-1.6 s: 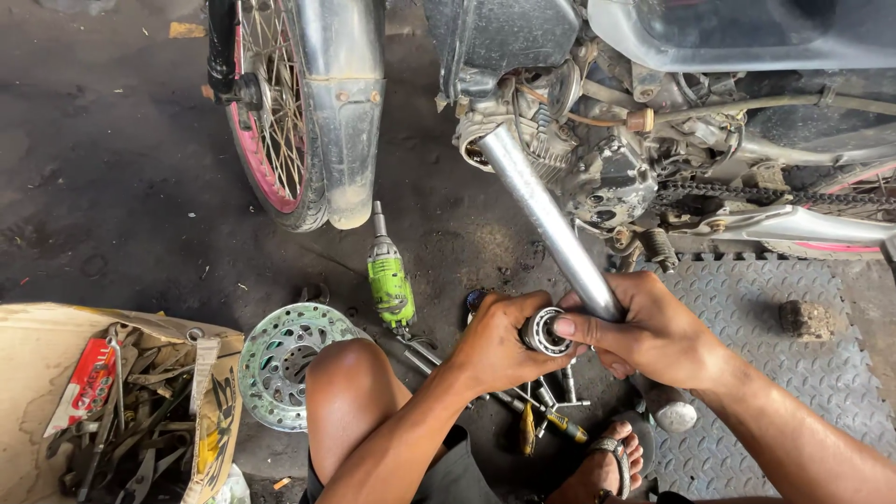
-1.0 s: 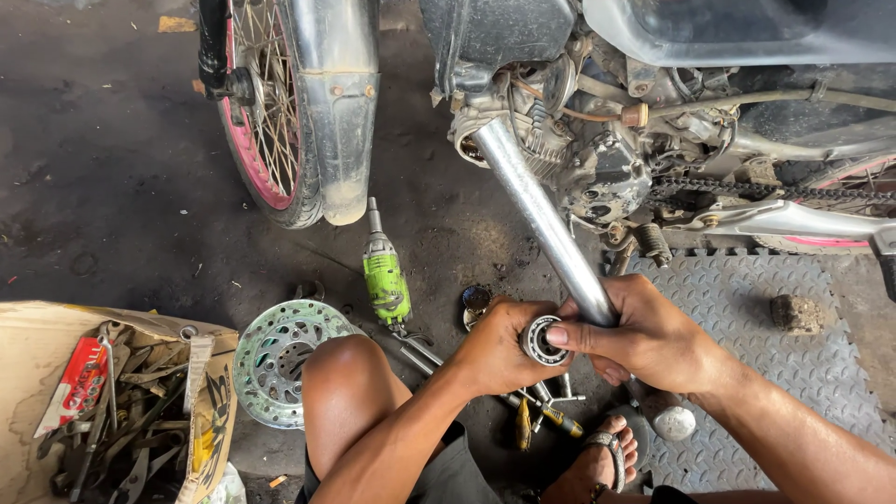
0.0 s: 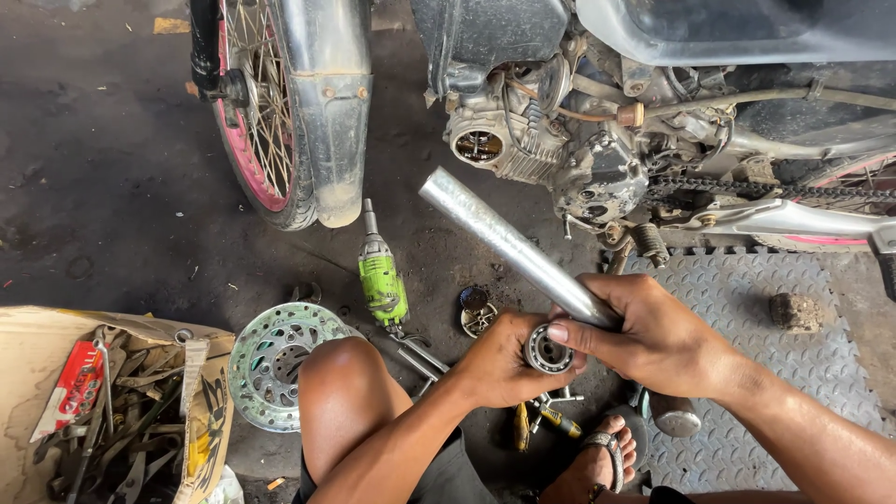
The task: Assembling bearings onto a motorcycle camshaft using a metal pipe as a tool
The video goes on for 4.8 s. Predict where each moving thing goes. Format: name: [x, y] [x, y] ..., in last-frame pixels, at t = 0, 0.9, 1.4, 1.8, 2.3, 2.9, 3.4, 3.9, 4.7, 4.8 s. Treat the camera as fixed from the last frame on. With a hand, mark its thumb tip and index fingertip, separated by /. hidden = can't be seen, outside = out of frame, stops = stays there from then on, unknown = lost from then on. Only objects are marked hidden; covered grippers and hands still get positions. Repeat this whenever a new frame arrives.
camshaft with bearings: [549, 349] [539, 332] [537, 357] [541, 336] [545, 358] [540, 352] [536, 327] [526, 321] [216, 422] [159, 465]
thick silver metal pipe: [529, 260] [559, 350] [561, 334] [554, 347] [555, 332] [558, 328] [553, 339] [629, 301] [443, 454] [457, 430]
left hand: [578, 372]/[575, 365] [574, 361]/[559, 362] [578, 368]/[565, 348] [581, 355]/[558, 358] [586, 357]/[588, 344] [579, 352]/[582, 331] [566, 345]/[535, 352] [542, 327]/[552, 302] [133, 424]/[188, 380] [63, 477]/[123, 421]
right hand: [559, 329]/[566, 334] [620, 349]/[631, 336] [625, 339]/[642, 343] [608, 348]/[628, 326] [613, 340]/[631, 324] [623, 327]/[624, 300] [607, 334]/[612, 313] [624, 366]/[680, 383] [461, 481]/[466, 453] [466, 459]/[475, 425]

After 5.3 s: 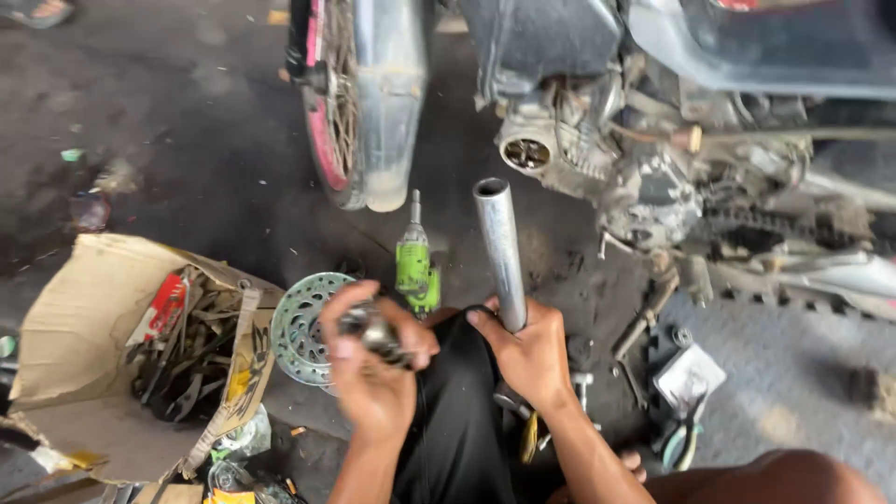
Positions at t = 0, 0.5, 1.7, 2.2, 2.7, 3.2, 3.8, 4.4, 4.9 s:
camshaft with bearings: [375, 335] [498, 319] hidden [475, 315] [476, 320] [481, 343] stops
thick silver metal pipe: [503, 263] [592, 162] [464, 291] [440, 301] [454, 313] [435, 296] [427, 293] [417, 296] [424, 297]
left hand: [351, 338]/[374, 295] [507, 326]/[515, 303] [485, 349]/[497, 315] [479, 347]/[487, 310] [481, 351]/[489, 319] [484, 360]/[493, 317] [473, 357]/[487, 309] [470, 354]/[488, 315] [472, 358]/[494, 318]
right hand: [474, 312]/[488, 324] [517, 301]/[514, 303] [565, 334]/[593, 342] [590, 363]/[582, 320] [600, 362]/[592, 314] [586, 346]/[581, 318] [573, 344]/[577, 308] [574, 351]/[569, 312] [578, 352]/[578, 318]

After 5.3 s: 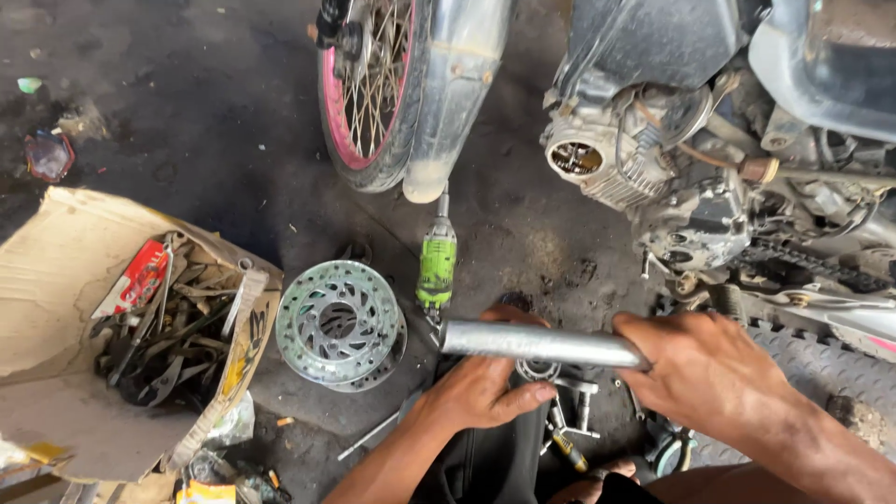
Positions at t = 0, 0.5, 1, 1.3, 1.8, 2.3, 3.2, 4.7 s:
camshaft with bearings: [538, 367] [415, 358] [397, 335] [428, 260] [436, 268] [475, 316] [473, 448] [498, 442]
thick silver metal pipe: [563, 346] [600, 340] [503, 418] [482, 406] [481, 421] [481, 421] hidden hidden
slim steel socket wrench bar: hidden hidden [476, 368] [476, 368] [466, 353] [675, 400] outside outside
left hand: [545, 389]/[547, 335] [409, 355]/[438, 335] [398, 321]/[403, 313] [426, 231]/[435, 233] [478, 277]/[447, 241] [526, 338]/[500, 305] [523, 458]/[492, 447] [530, 451]/[520, 438]
right hand: [625, 371]/[621, 336] [572, 358]/[580, 370] [483, 442]/[493, 438] [469, 402]/[473, 411] [471, 371]/[483, 358] [704, 432]/[700, 389] [551, 408]/[611, 440] [555, 400]/[596, 424]

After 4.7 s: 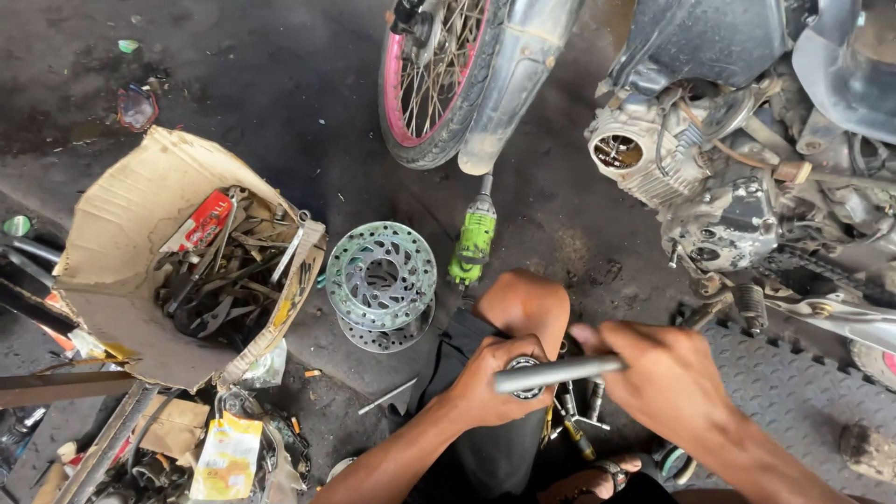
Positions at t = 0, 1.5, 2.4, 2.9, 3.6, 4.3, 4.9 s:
camshaft with bearings: [525, 375] [516, 362] [561, 381] [571, 384] [576, 363] [545, 370] [554, 363]
slim steel socket wrench bar: [577, 368] [639, 324] [652, 354] [715, 342] [695, 339] [653, 314] [648, 312]
left hand: [554, 386]/[546, 372] [522, 361]/[525, 324] [603, 436]/[583, 386] [612, 431]/[580, 405] [609, 390]/[599, 338] [547, 307]/[580, 325] [548, 320]/[578, 324]
right hand: [582, 341]/[617, 367] [661, 395]/[636, 370] [647, 358]/[664, 373] [668, 362]/[682, 379] [625, 373]/[665, 403] [620, 366]/[606, 345] [612, 366]/[600, 346]

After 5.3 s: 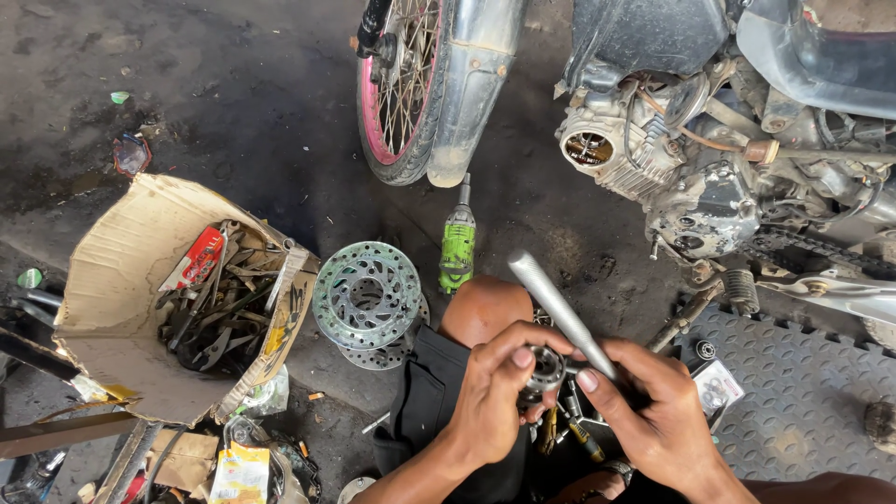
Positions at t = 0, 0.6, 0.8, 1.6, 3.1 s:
camshaft with bearings: [539, 372] [513, 351] [513, 350] [510, 345] [504, 381]
slim steel socket wrench bar: [568, 322] [585, 324] [586, 323] [578, 338] [546, 391]
left hand: [529, 347]/[570, 354] [487, 296]/[529, 313] [490, 290]/[530, 311] [520, 359]/[525, 321] [544, 388]/[528, 377]
right hand: [581, 377]/[577, 360] [595, 382]/[585, 359] [598, 383]/[587, 357] [595, 377]/[600, 357] [586, 406]/[586, 377]

